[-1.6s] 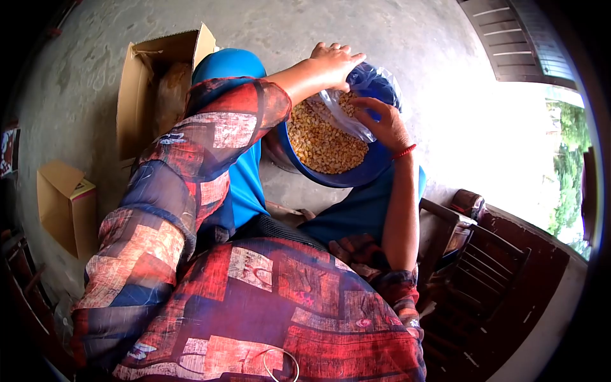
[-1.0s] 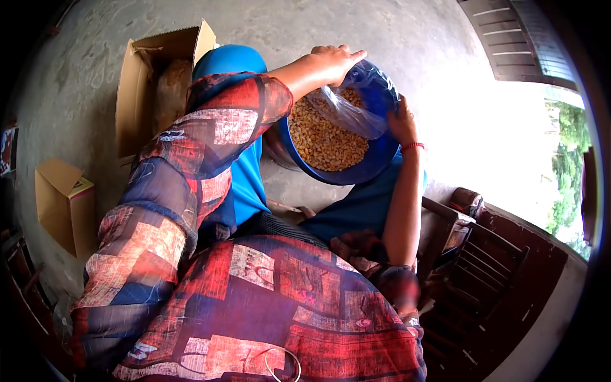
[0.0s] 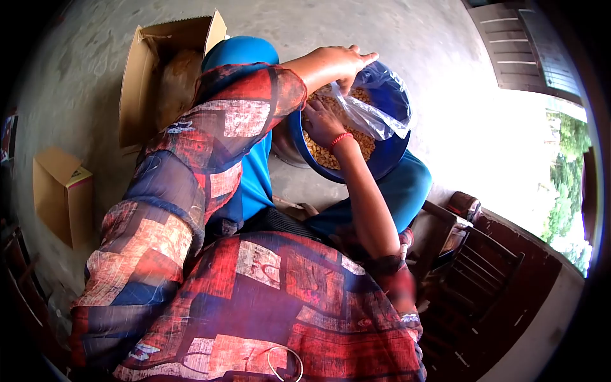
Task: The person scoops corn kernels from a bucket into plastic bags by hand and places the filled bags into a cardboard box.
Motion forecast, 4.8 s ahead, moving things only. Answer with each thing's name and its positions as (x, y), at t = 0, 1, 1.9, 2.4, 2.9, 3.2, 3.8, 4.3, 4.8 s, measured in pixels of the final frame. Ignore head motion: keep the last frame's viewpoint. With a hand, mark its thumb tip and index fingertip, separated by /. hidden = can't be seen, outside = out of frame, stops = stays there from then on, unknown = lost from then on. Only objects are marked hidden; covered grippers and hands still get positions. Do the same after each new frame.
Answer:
handful of yellow corn kernels: hidden (352, 140) hidden hidden hidden (330, 152) (390, 119) hidden hidden
left hand: (338, 93)/(376, 53) (340, 94)/(376, 54) (341, 95)/(378, 55) (341, 94)/(378, 54) (343, 95)/(379, 55) (343, 95)/(378, 55) (342, 95)/(379, 55) (344, 95)/(380, 57) (352, 90)/(382, 58)
right hand: (305, 120)/(300, 107) (351, 121)/(345, 133) (409, 88)/(400, 94) (331, 146)/(332, 136) (320, 155)/(322, 153) (320, 152)/(321, 153) (394, 96)/(385, 100) (430, 104)/(425, 100) (407, 109)/(402, 110)

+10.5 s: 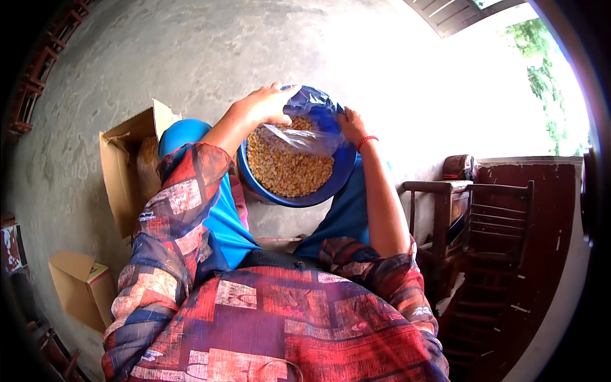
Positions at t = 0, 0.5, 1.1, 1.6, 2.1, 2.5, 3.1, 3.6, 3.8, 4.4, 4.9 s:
left hand: (284, 123)/(299, 84) (303, 95)/(303, 85) (279, 132)/(279, 125) (316, 110)/(321, 107) (277, 84)/(276, 80) (273, 68)/(276, 58) (269, 77)/(279, 78) (262, 96)/(260, 99) (264, 94)/(271, 82) (283, 65)/(287, 61) (289, 89)/(292, 83)
right hand: (339, 114)/(341, 114) (338, 115)/(340, 114) (338, 114)/(341, 113) (338, 115)/(341, 114) (338, 112)/(341, 108) (347, 104)/(344, 97) (349, 108)/(337, 100) (349, 119)/(339, 111) (347, 117)/(341, 114) (349, 96)/(344, 89) (338, 113)/(335, 101)

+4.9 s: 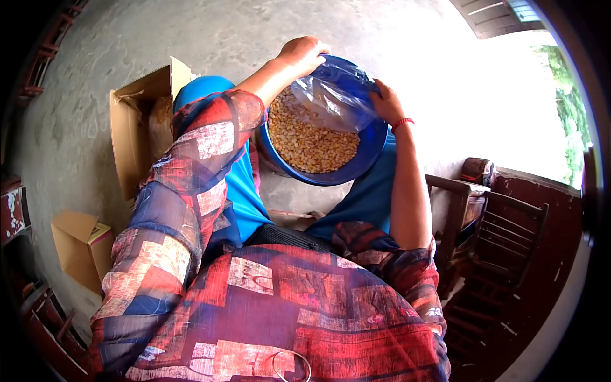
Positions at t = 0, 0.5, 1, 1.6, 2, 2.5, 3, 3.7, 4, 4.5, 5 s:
clear plastic bag: (331, 96) (333, 98) (330, 98) (330, 99) (329, 99) (329, 101) (327, 103) (332, 98) (334, 98) (344, 101) (341, 95)
left hand: (323, 59)/(327, 53) (301, 63)/(317, 57) (300, 64)/(314, 56) (316, 68)/(313, 58) (304, 67)/(309, 58) (318, 67)/(328, 36) (312, 86)/(330, 48) (316, 57)/(313, 21) (303, 83)/(313, 39) (327, 109)/(347, 92) (331, 131)/(351, 119)
right hand: (371, 92)/(370, 80) (364, 92)/(373, 74) (356, 85)/(364, 83) (363, 87)/(369, 88) (363, 93)/(368, 87) (367, 101)/(368, 90) (344, 88)/(336, 75) (389, 91)/(386, 81) (373, 115)/(384, 85) (311, 152)/(310, 151) (287, 160)/(289, 157)

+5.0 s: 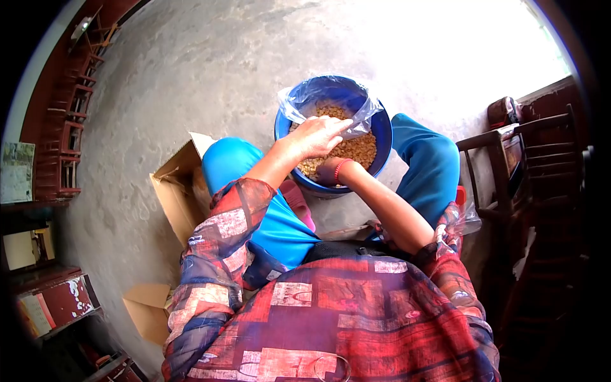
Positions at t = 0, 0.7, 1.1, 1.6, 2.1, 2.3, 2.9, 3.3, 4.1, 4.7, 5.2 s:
clear plastic bag: (330, 107) (328, 105) (315, 108) (325, 108) (326, 109) (327, 107) (325, 105) (321, 107) stops
handful of yellow corn kernels: hidden (344, 153) (327, 107) hidden hidden hidden (337, 151) (324, 113) (334, 143) (340, 163) (336, 135)
left hand: (338, 140)/(350, 122) (325, 142)/(333, 126) (320, 146)/(330, 130) (323, 143)/(327, 134) (322, 143)/(328, 134) (323, 144)/(329, 134) (319, 145)/(322, 138) (319, 144)/(324, 133) (321, 144)/(323, 137) (319, 142)/(325, 134) (318, 145)/(321, 137)
right hand: (319, 181)/(321, 178) (336, 136)/(331, 147) (331, 79)/(322, 88) (337, 157)/(335, 160) (313, 179)/(320, 178) (326, 178)/(334, 182) (326, 136)/(321, 145) (326, 97)/(316, 97) (329, 175)/(332, 174) (329, 164)/(333, 170) (328, 119)/(325, 129)

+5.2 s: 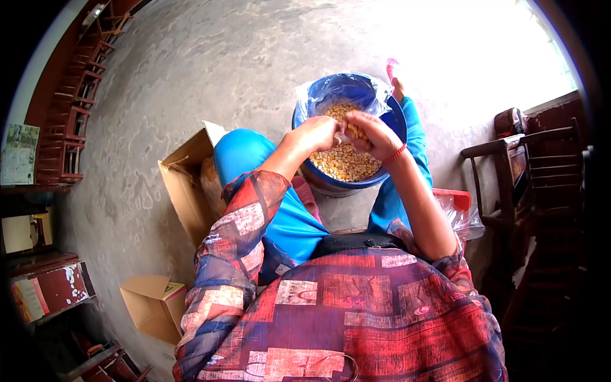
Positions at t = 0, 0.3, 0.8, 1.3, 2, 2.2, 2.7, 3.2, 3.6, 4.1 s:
handful of yellow corn kernels: (356, 132) (345, 108) hidden hidden (354, 144) (353, 105) hidden hidden hidden (353, 163)
right hand: (349, 115)/(346, 125) (350, 91)/(338, 92) (341, 161)/(338, 159) (329, 175)/(332, 171) (342, 129)/(340, 140) (348, 90)/(341, 96) (359, 96)/(353, 97) (354, 162)/(355, 160) (323, 172)/(330, 173) (343, 165)/(346, 166)

